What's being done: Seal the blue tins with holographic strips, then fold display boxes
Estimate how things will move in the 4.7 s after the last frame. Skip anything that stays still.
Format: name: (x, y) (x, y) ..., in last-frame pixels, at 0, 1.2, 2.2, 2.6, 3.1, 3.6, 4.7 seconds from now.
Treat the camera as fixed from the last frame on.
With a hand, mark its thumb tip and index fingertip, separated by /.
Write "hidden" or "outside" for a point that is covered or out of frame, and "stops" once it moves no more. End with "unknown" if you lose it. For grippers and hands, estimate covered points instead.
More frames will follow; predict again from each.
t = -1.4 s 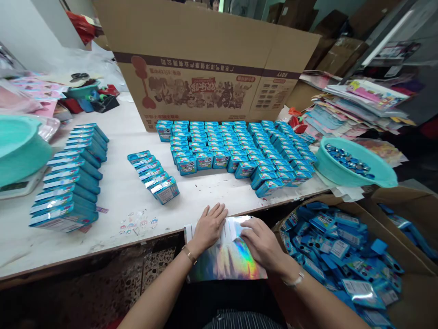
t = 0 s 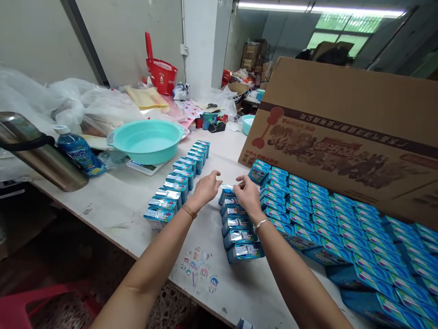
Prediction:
short row of blue tins: (237, 225) (236, 223) (217, 173) (214, 171) (209, 171) stops
long row of blue tins: (275, 196) (275, 196) (275, 196) (275, 196) (275, 196) (275, 196) (270, 204)
right hand: (237, 187)/(235, 182) (233, 250)/(259, 219) (228, 178)/(238, 173) (237, 161)/(239, 161) unknown

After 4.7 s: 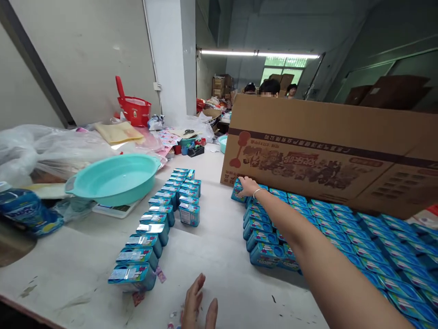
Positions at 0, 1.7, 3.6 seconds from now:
long row of blue tins: (257, 224) (257, 243) (256, 260)
right hand: (239, 196)/(238, 180) (245, 188)/(248, 190) (299, 291)/(297, 268)

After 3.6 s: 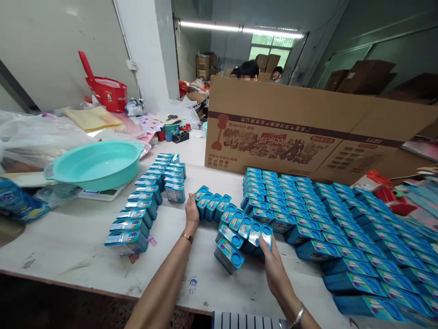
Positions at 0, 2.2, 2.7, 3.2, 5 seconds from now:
long row of blue tins: (231, 222) (210, 228) (211, 227) (207, 231) hidden
blue tin: hidden (199, 195) (197, 193) (197, 193) (186, 181)
left hand: (190, 192)/(200, 193) (179, 244)/(187, 231) (190, 204)/(204, 206) (189, 217)/(198, 211) (176, 182)/(167, 179)
right hand: (260, 237)/(262, 224) (225, 179)/(209, 183) (232, 197)/(221, 202) (213, 191)/(211, 203) unknown

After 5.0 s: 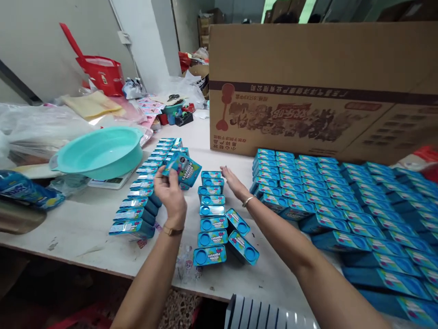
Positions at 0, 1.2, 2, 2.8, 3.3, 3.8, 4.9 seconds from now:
blue tin: (183, 169) (279, 262) (284, 270) (296, 280) (300, 280) (299, 284) (295, 282)
pair of blue tins: (241, 237) (303, 262) (301, 250) (285, 250) (291, 251) (288, 255) (286, 252)
small bunch of blue tins: (268, 195) (268, 195) (268, 195) (266, 197) (264, 197) (262, 198) (267, 209)
left hand: (173, 170)/(165, 167) (275, 276)/(271, 239) (275, 278)/(279, 253) (299, 304)/(261, 225) (303, 299)/(267, 230) (304, 307)/(256, 226) (246, 193)/(255, 195)

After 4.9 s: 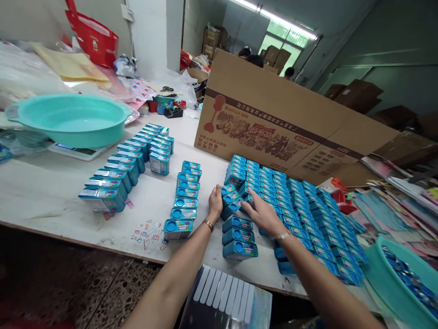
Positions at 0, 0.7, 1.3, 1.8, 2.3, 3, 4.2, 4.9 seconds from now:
holographic sticker sheet: (226, 302) (226, 302) (226, 302) outside outside outside outside outside
left hand: (218, 184)/(224, 188) (216, 183)/(225, 190) (213, 218)/(213, 208) (249, 323)/(254, 299) (251, 312)/(257, 312) (256, 308)/(260, 313) (261, 317)/(265, 325) (262, 316)/(266, 326)
right hand: (239, 205)/(243, 193) (267, 228)/(252, 213) (289, 250)/(271, 239) (274, 324)/(268, 313) (264, 323)/(256, 302) (272, 327)/(267, 310) outside/(274, 328) outside/(281, 324)

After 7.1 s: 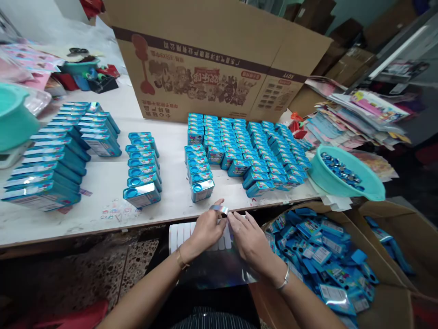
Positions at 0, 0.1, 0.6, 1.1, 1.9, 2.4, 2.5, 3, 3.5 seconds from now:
holographic sticker sheet: (212, 255) (213, 254) (212, 244) stops
holographic strip: (220, 209) (220, 212) (214, 213) (203, 216) (124, 190) (126, 191) (130, 191) (130, 191) hidden
holographic strip: hidden hidden (229, 225) (201, 166) (135, 156) (141, 153) (142, 152) (129, 147) (125, 143)
holographic strip: hidden hidden hidden (194, 229) (162, 210) (147, 201) (144, 200) (128, 191) (124, 179)
left hand: (224, 218)/(227, 215) (222, 217)/(226, 211) (215, 215)/(218, 199) (182, 227)/(203, 213) (116, 193)/(107, 210) (124, 197)/(127, 202) (113, 199)/(121, 201) (135, 206)/(133, 200) (119, 180)/(121, 193)
right hand: (240, 234)/(228, 216) (242, 237)/(228, 220) (244, 236)/(235, 225) (210, 201)/(212, 164) (138, 183)/(137, 157) (143, 182)/(145, 157) (142, 178)/(151, 152) (132, 172)/(140, 147) (134, 171)/(126, 144)

